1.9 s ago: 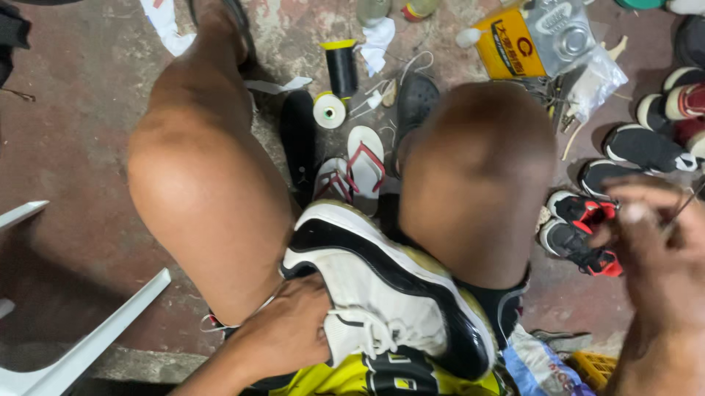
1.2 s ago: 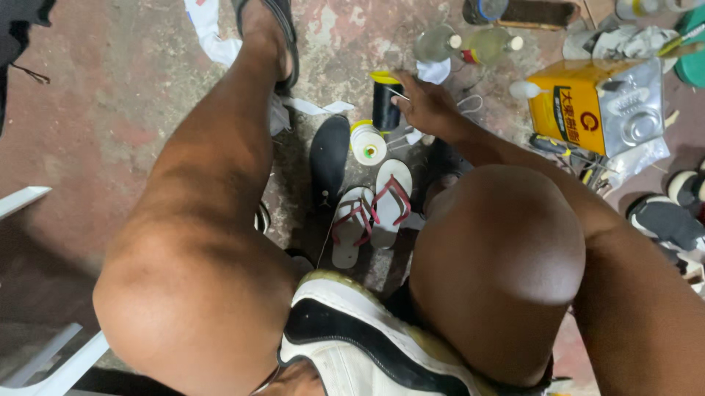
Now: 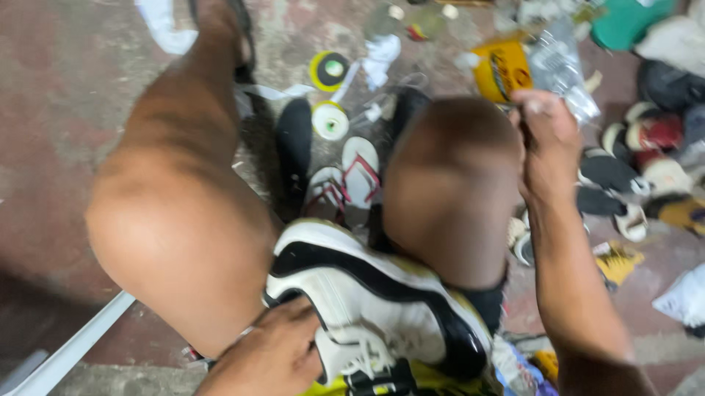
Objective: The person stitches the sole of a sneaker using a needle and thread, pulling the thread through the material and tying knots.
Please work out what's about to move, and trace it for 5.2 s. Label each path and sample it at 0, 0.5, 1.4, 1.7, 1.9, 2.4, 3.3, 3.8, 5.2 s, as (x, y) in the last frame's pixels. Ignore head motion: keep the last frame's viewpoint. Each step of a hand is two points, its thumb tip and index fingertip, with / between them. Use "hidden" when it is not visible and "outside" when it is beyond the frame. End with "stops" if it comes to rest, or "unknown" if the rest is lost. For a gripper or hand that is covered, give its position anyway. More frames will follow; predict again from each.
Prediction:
white and black sneaker: (374, 303) (435, 376) (423, 363) (412, 359) (403, 352) (382, 325) (384, 319) (376, 309) (384, 327)
wooden-handled stitching awl: hidden (542, 387) outside outside outside outside (489, 385) (477, 377) hidden
white stitching thread: hidden (231, 290) (231, 290) (231, 290) (231, 290) (231, 290) (231, 290) (231, 290) (252, 297)
left hand: (318, 325)/(330, 287) outside/(420, 355) outside/(491, 387) outside/(489, 383) outside/(485, 374) outside/(474, 349) outside/(475, 353) outside/(474, 351) (239, 324)/(225, 321)
right hand: (534, 111)/(522, 109) outside/(494, 350) outside/(511, 395) outside/(496, 394) outside/(494, 389) outside/(488, 372) (496, 386)/(475, 367) (482, 380)/(479, 373) outside/(319, 358)

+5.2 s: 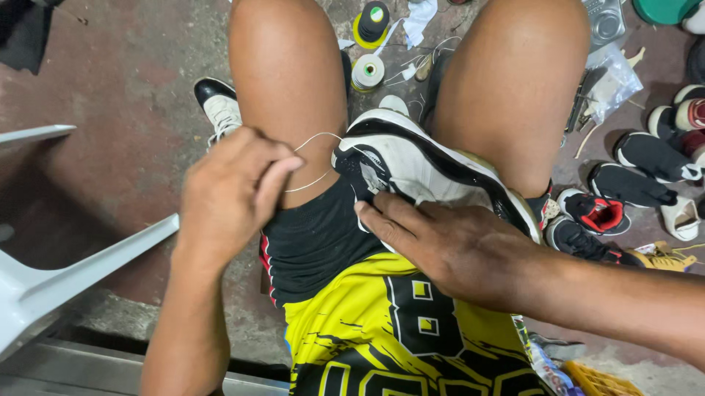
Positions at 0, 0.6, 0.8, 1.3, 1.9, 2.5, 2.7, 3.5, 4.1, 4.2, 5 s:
white and black sneaker: (432, 176) (445, 188) (446, 185) (441, 185) (433, 192) (386, 205) (386, 212) (360, 204) (362, 203) (361, 199) (377, 198)
wooden-handled stitching awl: hidden (592, 270) (592, 270) (592, 270) (592, 270) (557, 273) (548, 274) (519, 266) (510, 260) (511, 258) (527, 261)
white stitching thread: (308, 141) (331, 218) (308, 198) (341, 224) hidden hidden hidden hidden hidden hidden hidden
left hand: (295, 166)/(283, 161) (311, 211)/(299, 204) (270, 188)/(255, 182) (325, 230)/(314, 219) (379, 218)/(371, 218) (361, 244)/(367, 238) (354, 243)/(359, 237) (343, 244)/(344, 233) (354, 237)/(366, 205) (354, 236)/(363, 209) (370, 238)/(381, 196)
right hand: (415, 250)/(367, 208) (442, 262)/(432, 242) (428, 253)/(423, 241) (426, 260)/(416, 243) (408, 285)/(393, 262) (518, 278)/(532, 229) (541, 283)/(540, 267) (516, 283)/(524, 274) (504, 276)/(510, 267) (502, 276)/(510, 264) (509, 270)/(527, 270)

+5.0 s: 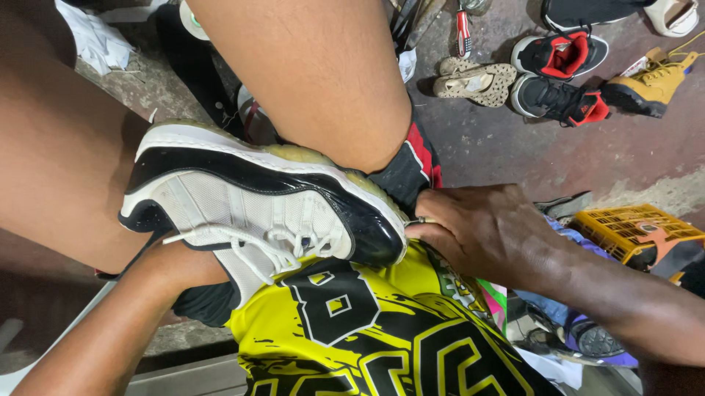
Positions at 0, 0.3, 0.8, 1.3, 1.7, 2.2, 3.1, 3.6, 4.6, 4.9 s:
white and black sneaker: (264, 200) (258, 199) (256, 205) (261, 200) (262, 206) (262, 206) (260, 208) (272, 203) (272, 207) (277, 207)
wooden-handled stitching awl: (421, 221) (443, 215) (428, 219) (413, 224) hidden hidden (439, 218) hidden hidden hidden
white stitching thread: hidden hidden hidden hidden hidden hidden (418, 226) (424, 242) (437, 236) (447, 249)
left hand: (276, 246)/(276, 189) (262, 252)/(258, 195) (267, 261)/(269, 238) (261, 252)/(267, 227) (265, 255)/(265, 222) (268, 259)/(269, 230) (227, 265)/(238, 240) (324, 291)/(304, 261) (431, 234)/(420, 222) (433, 244)/(432, 224)
right hand: (412, 231)/(437, 219) (407, 231)/(460, 216) (412, 246)/(417, 228) (422, 243)/(437, 220) (433, 227)/(417, 225) (421, 245)/(433, 234) (438, 222)/(472, 215) (453, 234)/(480, 226) (447, 232)/(469, 221) (450, 269)/(471, 248)

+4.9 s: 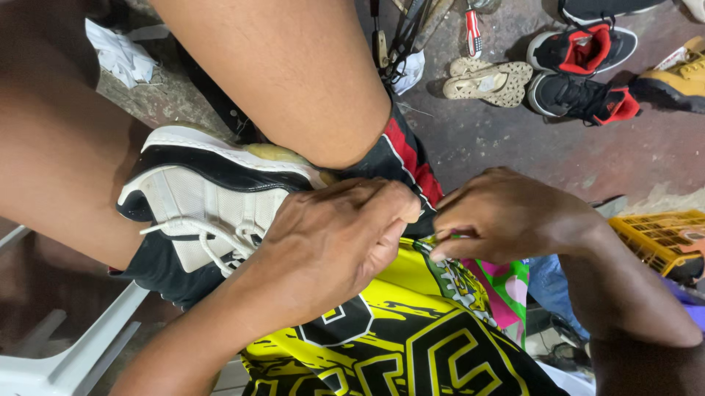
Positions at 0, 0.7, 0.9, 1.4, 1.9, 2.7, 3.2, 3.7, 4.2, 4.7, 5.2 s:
white and black sneaker: (242, 198) (234, 204) (241, 202) (223, 205) (236, 210) (237, 201) (253, 200) (252, 207) (263, 197) (264, 196) (254, 201)
wooden-handled stitching awl: hidden (501, 199) (482, 212) (473, 211) hidden hidden (410, 226) (415, 209) (416, 205) (420, 213) (455, 240)
white stitching thread: (424, 240) (424, 227) (390, 235) (397, 244) (496, 146) (416, 246) (419, 223) (424, 207) (119, 241) (412, 215) (418, 228)
left hand: (398, 232)/(396, 212) (403, 270)/(426, 198) (398, 266)/(417, 190) (399, 263)/(413, 172) (398, 274)/(418, 167) (421, 252)/(424, 136) (149, 243)/(154, 233) (208, 262)/(186, 277) outside (203, 247)/(188, 245) (196, 250)/(207, 228)
right hand: (436, 261)/(459, 240) (458, 226)/(460, 228) (426, 234)/(429, 225) (416, 235)/(414, 224) (635, 73)/(639, 81) (429, 239)/(410, 199) (370, 269)/(374, 195) (375, 245)/(378, 182) (382, 240)/(389, 179) (384, 249)/(393, 185) (427, 277)/(412, 171)

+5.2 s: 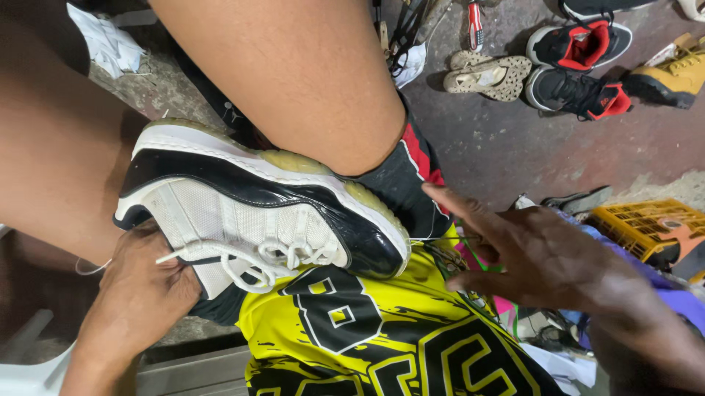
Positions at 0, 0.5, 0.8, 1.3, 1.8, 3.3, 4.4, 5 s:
white and black sneaker: (264, 207) (265, 204) (260, 212) (250, 211) (262, 212) (243, 209) (237, 214) (245, 206)
wooden-handled stitching awl: (474, 253) (481, 228) (486, 208) (419, 215) (464, 193) (446, 245) (435, 256) (445, 252)
white stitching thread: (435, 239) (423, 236) (437, 226) (385, 215) (422, 207) (449, 211) stops
left hand: (204, 258)/(215, 235) (197, 261)/(219, 222) (213, 267)/(217, 233) (209, 267)/(215, 241) (179, 263)/(144, 225) (402, 276)/(396, 219) (400, 268)/(387, 196) (402, 282)/(396, 215)
right hand: (444, 290)/(430, 180) (419, 261)/(418, 229) (476, 216)/(463, 231) (391, 225)/(405, 241) (476, 163)/(434, 185) (411, 242)/(415, 234) (409, 241)/(417, 234) (456, 254)/(430, 226)

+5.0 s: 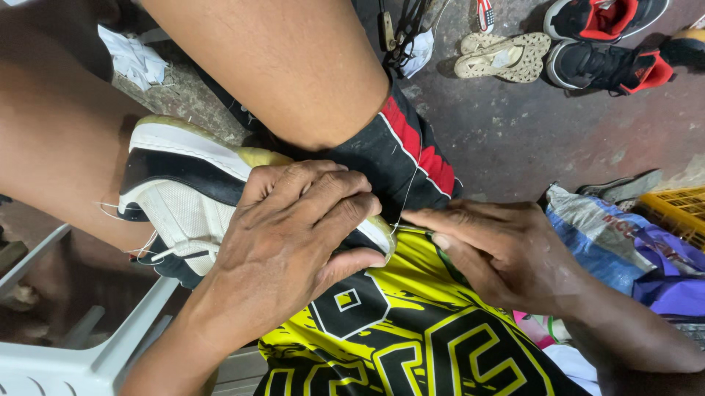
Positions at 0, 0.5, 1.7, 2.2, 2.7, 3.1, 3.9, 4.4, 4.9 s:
white and black sneaker: (226, 196) (227, 196) (225, 192) (223, 187) (220, 187) (260, 200) (233, 195) (243, 190) (257, 198)
white stitching thread: (409, 187) (409, 187) (409, 187) (409, 187) (409, 187) (409, 187) (152, 262) (115, 278) (204, 265)
left hand: (380, 267)/(371, 199) (381, 265)/(372, 199) (377, 273)/(379, 201) (380, 266)/(379, 198) (369, 256)/(368, 195) (220, 255)/(161, 200) (34, 281)/(27, 289) (46, 283)/(45, 284) (176, 285)/(163, 279)
right hand: (446, 240)/(415, 210) (446, 247)/(403, 218) (443, 236)/(402, 221) (428, 243)/(404, 226) (394, 237)/(389, 221) (420, 246)/(415, 223) (265, 294)/(250, 275) (294, 286)/(295, 263) (294, 300)/(289, 283)

